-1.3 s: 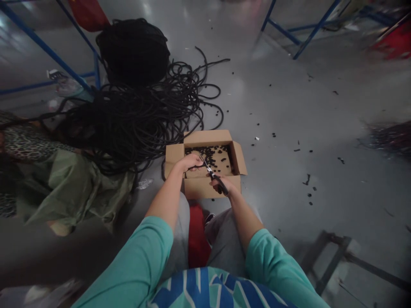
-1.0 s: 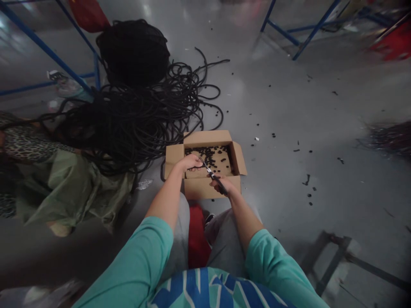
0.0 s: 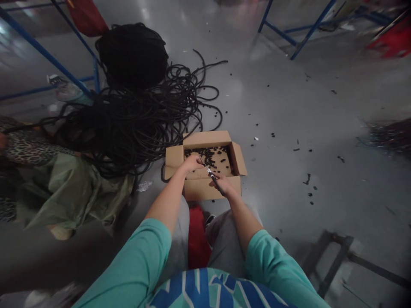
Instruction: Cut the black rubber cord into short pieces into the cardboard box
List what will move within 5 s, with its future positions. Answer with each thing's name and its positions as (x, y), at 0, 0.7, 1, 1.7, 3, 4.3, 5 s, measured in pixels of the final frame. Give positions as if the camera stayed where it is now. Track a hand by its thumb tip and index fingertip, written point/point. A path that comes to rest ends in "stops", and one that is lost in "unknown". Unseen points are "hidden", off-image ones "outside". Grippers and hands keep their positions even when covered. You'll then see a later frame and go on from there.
left hand: (203, 168)/(202, 166) (202, 167)/(201, 164) (201, 164)/(202, 159) (204, 164)/(202, 161) (203, 158)/(202, 161) (207, 163)/(205, 160) (205, 161)/(203, 164)

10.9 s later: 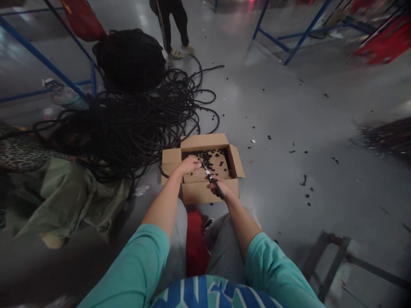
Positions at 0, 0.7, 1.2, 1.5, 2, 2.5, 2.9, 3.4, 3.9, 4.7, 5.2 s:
left hand: (201, 166)/(199, 169) (203, 168)/(202, 169) (203, 164)/(199, 169) (199, 163)/(200, 161) (202, 166)/(200, 168) (202, 167)/(202, 165) (202, 168)/(202, 167) (200, 166)/(200, 168) (203, 167)/(198, 172) (201, 162)/(197, 166) (202, 162)/(199, 166)

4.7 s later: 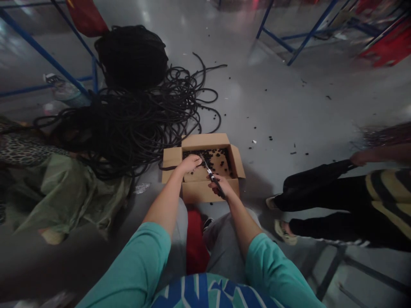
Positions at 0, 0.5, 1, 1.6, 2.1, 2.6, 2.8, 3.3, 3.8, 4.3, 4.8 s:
left hand: (203, 161)/(199, 166) (204, 161)/(200, 166) (201, 156)/(200, 160) (204, 164)/(203, 163) (204, 162)/(205, 162) (207, 161)/(205, 165) (206, 161)/(204, 165) (208, 161)/(207, 164) (209, 163)/(207, 166) (207, 165)/(205, 163) (206, 167)/(206, 167)

